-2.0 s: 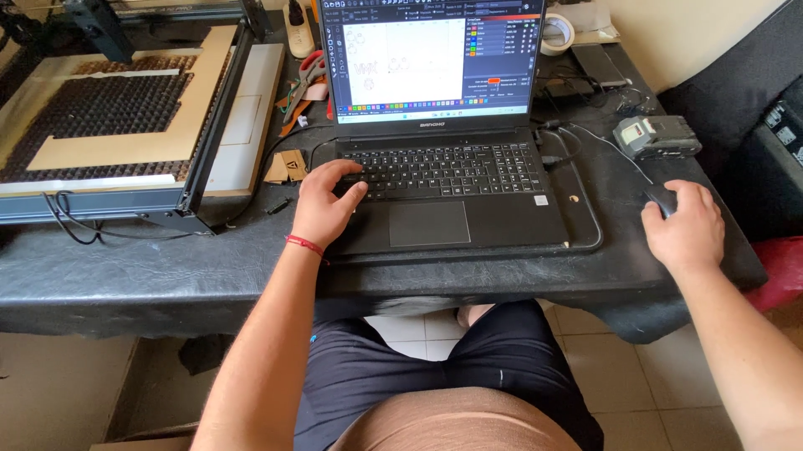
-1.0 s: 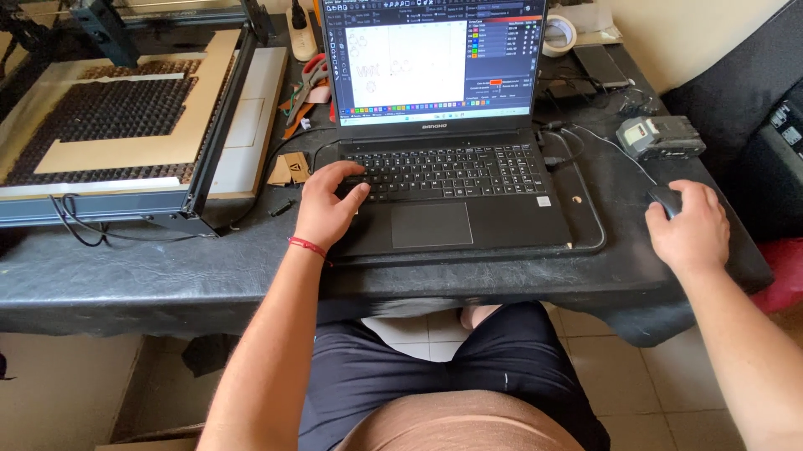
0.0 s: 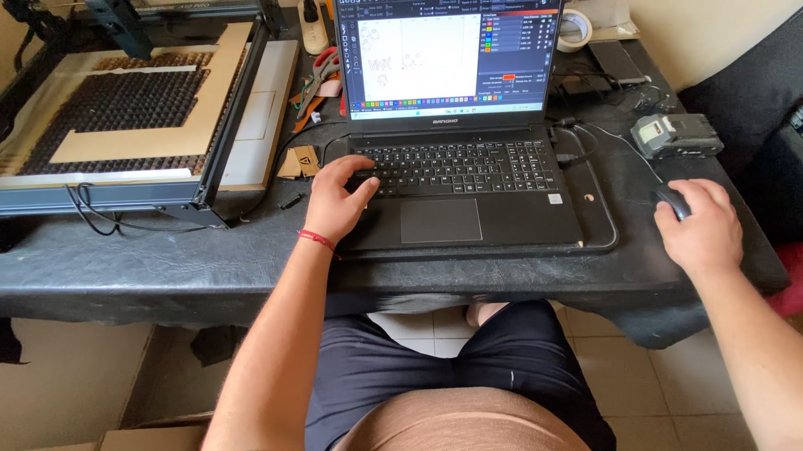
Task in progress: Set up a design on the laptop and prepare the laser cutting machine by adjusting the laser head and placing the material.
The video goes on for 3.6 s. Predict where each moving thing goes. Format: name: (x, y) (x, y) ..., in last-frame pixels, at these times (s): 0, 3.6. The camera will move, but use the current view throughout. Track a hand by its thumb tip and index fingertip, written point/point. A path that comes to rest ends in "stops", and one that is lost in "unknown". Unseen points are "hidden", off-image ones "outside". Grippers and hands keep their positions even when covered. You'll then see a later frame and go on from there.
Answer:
left hand: (375, 178)/(373, 165) (371, 281)/(401, 268)

